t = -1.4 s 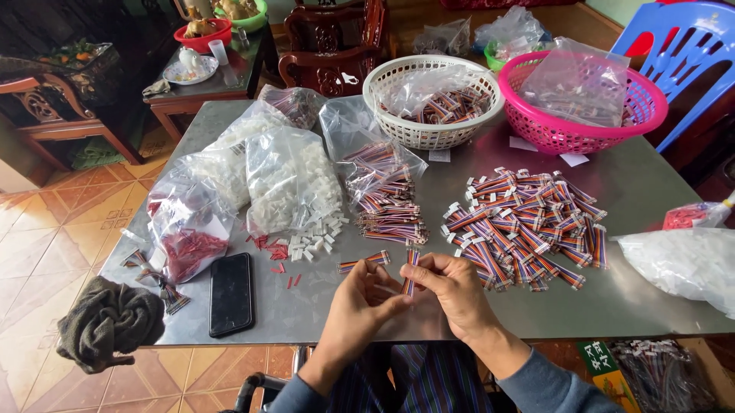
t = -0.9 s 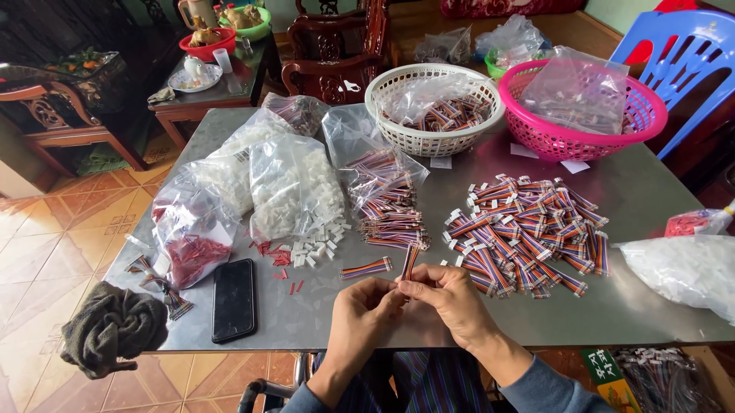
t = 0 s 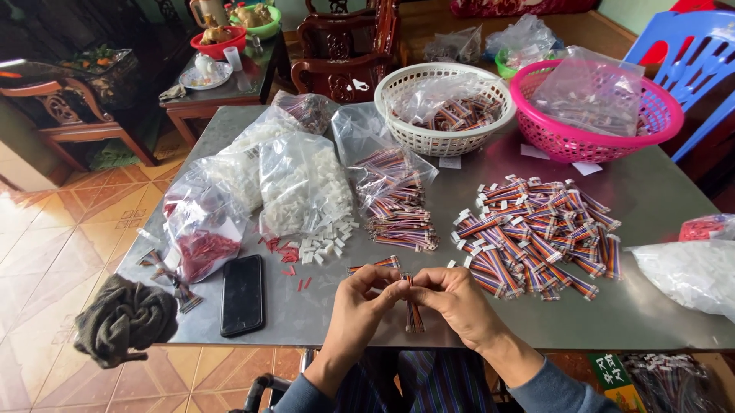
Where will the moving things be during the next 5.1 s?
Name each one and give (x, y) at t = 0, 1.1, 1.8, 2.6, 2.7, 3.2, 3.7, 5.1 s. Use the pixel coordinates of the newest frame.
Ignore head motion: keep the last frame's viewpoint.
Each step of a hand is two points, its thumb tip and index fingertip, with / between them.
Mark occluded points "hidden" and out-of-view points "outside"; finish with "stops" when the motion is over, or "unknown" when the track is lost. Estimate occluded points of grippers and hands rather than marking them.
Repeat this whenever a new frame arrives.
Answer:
multicolored ribbon cable: (411, 304) (422, 317) (422, 316) (421, 284) (422, 280) (419, 283) (424, 283) (423, 293)
left hand: (406, 283)/(400, 283) (414, 292)/(401, 296) (412, 290)/(403, 296) (358, 269)/(360, 265) (320, 263)/(324, 250) (365, 267)/(360, 254) (392, 274)/(397, 264) (398, 288)/(403, 281)
right hand: (401, 290)/(402, 300) (404, 300)/(412, 311) (407, 299)/(414, 312) (411, 279)/(409, 288) (413, 277)/(411, 286) (411, 279)/(412, 291) (411, 281)/(409, 290) (411, 289)/(413, 299)

